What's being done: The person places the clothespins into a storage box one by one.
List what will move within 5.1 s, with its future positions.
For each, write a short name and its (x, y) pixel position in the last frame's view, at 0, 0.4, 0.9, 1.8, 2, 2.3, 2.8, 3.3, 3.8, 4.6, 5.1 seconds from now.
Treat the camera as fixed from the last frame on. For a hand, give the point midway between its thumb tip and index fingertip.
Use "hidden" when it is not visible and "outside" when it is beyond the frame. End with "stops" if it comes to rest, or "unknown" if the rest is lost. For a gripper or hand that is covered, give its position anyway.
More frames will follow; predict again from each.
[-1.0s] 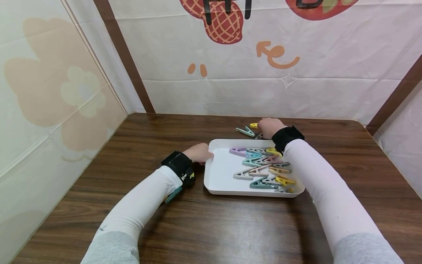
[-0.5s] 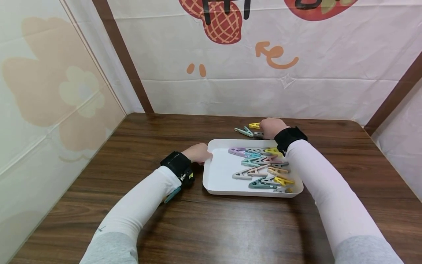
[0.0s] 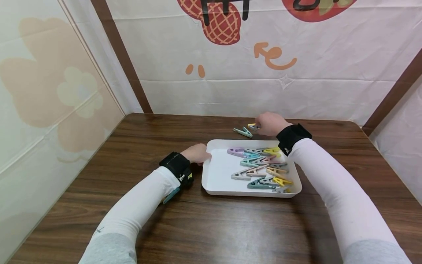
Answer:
gray clothespin: (255, 128) (244, 127) (230, 148) (235, 162) stops
right hand: (249, 130) (237, 130) (225, 151) (230, 164) (231, 164) (227, 154) (242, 127) (246, 125) (247, 130) (250, 127) (242, 125)

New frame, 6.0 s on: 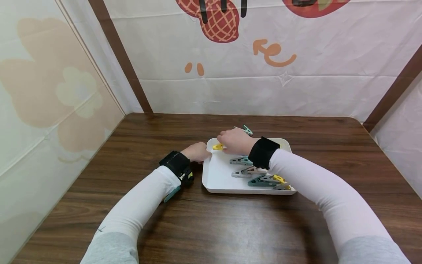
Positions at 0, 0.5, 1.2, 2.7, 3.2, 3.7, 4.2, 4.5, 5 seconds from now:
mint green clothespin: (247, 130) (247, 130) (247, 130) (247, 130) (239, 130) (239, 134) (241, 127) (239, 124) (226, 142)
right hand: (214, 147) (214, 149) (219, 150) (237, 126) (233, 131) (233, 130) (233, 124) (229, 125) (216, 145)

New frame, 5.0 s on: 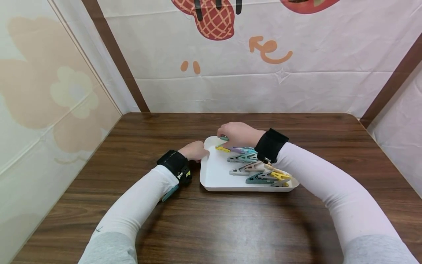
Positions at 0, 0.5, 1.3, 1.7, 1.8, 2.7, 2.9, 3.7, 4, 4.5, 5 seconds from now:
mint green clothespin: (223, 140) (222, 152) (223, 156) (228, 156) stops
left hand: (198, 154) (197, 156) (197, 155) (198, 155) (197, 154) (197, 154) (197, 154) (197, 150) (180, 144) (161, 163) (162, 166)
right hand: (213, 144) (213, 154) (215, 156) (227, 143) (235, 141) (277, 156) stops

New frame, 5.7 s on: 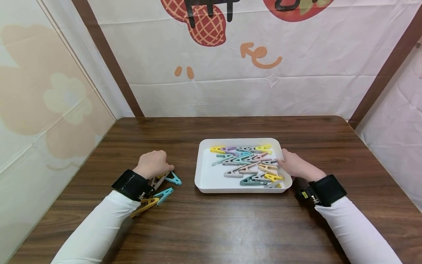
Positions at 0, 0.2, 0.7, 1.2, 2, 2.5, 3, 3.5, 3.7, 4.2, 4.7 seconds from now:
yellow clothespin: (168, 162) (169, 160) (199, 140) (218, 152) (218, 153) (210, 154) stops
beige clothespin: (158, 183) (158, 183) (158, 183) (158, 183) (158, 183) (158, 183) (158, 183) (158, 183) (157, 184) (160, 177) (166, 162)
left hand: (159, 169) (162, 163) (194, 144) (208, 155) (208, 155) (204, 150) (172, 151) (150, 178) (149, 181) (146, 179) (153, 164)

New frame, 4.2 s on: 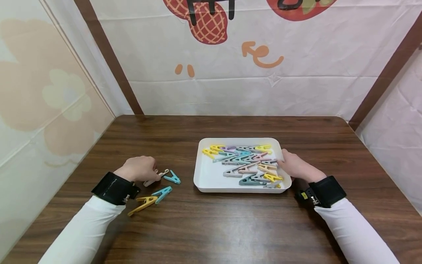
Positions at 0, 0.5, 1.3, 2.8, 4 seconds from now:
beige clothespin: (159, 175) (165, 161) (205, 147) (212, 167) (209, 164)
left hand: (145, 177) (152, 163) (197, 150) (204, 165) (164, 171)

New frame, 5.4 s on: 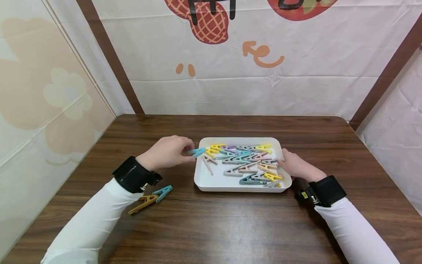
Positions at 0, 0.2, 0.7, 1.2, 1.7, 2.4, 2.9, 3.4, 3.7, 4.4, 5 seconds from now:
light blue clothespin: (197, 152) (211, 154) (223, 164) stops
yellow clothespin: hidden hidden hidden hidden hidden hidden (128, 191) (127, 193) (127, 193) (130, 183) (171, 159)
left hand: (185, 157) (197, 158) (208, 165) (209, 168) (212, 168) (193, 160) (143, 159) (129, 182) (128, 185) (133, 178) (168, 162)

